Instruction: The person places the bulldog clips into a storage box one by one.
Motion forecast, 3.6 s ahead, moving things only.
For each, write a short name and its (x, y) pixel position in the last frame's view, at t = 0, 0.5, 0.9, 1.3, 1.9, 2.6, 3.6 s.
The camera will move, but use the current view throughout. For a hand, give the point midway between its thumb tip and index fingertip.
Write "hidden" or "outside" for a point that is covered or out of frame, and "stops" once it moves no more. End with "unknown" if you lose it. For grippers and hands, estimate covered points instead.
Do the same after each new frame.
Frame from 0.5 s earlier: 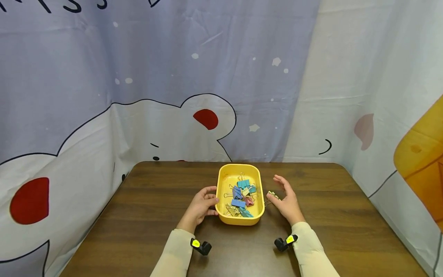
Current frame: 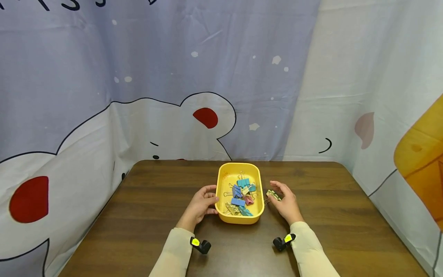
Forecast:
large pale yellow bulldog clip: (273, 195) (271, 196) (272, 195) (277, 200) (279, 197) (275, 189) (251, 203)
right hand: (268, 188) (268, 191) (273, 187) (278, 187) (282, 184) (279, 175) (261, 166)

